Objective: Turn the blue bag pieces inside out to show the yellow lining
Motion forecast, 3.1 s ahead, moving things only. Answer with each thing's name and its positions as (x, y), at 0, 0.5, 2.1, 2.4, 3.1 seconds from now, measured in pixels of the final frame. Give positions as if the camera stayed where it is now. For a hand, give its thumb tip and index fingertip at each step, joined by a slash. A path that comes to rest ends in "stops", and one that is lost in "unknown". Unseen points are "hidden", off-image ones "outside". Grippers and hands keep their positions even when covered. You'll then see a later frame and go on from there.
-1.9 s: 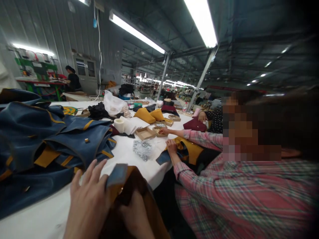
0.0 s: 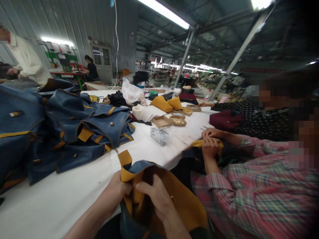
blue bag with yellow lining: (157, 202) (152, 204) hidden (145, 179) (151, 160)
left hand: (132, 191)/(141, 176) (134, 173)/(135, 176) unknown

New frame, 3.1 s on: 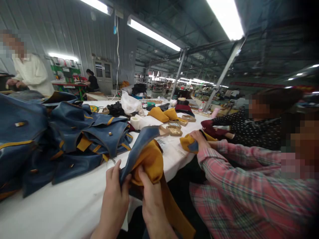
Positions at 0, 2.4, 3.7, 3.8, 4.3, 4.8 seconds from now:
blue bag with yellow lining: (147, 169) (134, 178) (128, 181) (131, 181) (128, 180) (126, 174)
left hand: (126, 173)/(123, 162) (121, 166)/(121, 167) (110, 158)/(115, 163) (117, 166)/(123, 164) (118, 179)/(119, 179) (126, 159)/(127, 157)
right hand: (139, 166)/(142, 161) (142, 193)/(149, 167) (153, 154)/(151, 154) (158, 153)/(151, 151) (159, 155)/(146, 156) (152, 158)/(148, 154)

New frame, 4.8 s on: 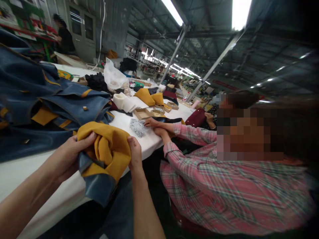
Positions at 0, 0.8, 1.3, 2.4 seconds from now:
blue bag with yellow lining: (104, 158) (118, 162) (106, 159) (108, 155)
left hand: (104, 143)/(107, 141) (111, 147)/(113, 147) (97, 146)/(106, 145) (103, 140)/(109, 135)
right hand: (135, 143)/(131, 139) (133, 165)/(135, 167) (115, 175)/(117, 169) (110, 171)/(126, 145)

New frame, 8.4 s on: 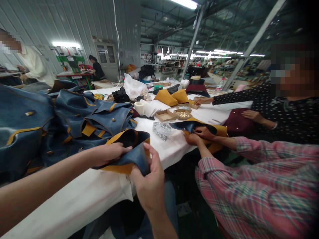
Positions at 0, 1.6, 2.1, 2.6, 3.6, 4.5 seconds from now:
blue bag with yellow lining: (127, 153) (131, 148) (131, 144) (126, 145) (126, 144) (139, 159)
left hand: (136, 148)/(132, 153) (121, 171)/(125, 142) (116, 150)/(116, 138) (114, 142)/(103, 128) (112, 142)/(109, 138) (146, 200)/(143, 161)
right hand: (132, 166)/(140, 147) (142, 151)/(143, 146) (139, 144)/(141, 147) (143, 138)/(144, 141) (146, 145)/(143, 143) unknown

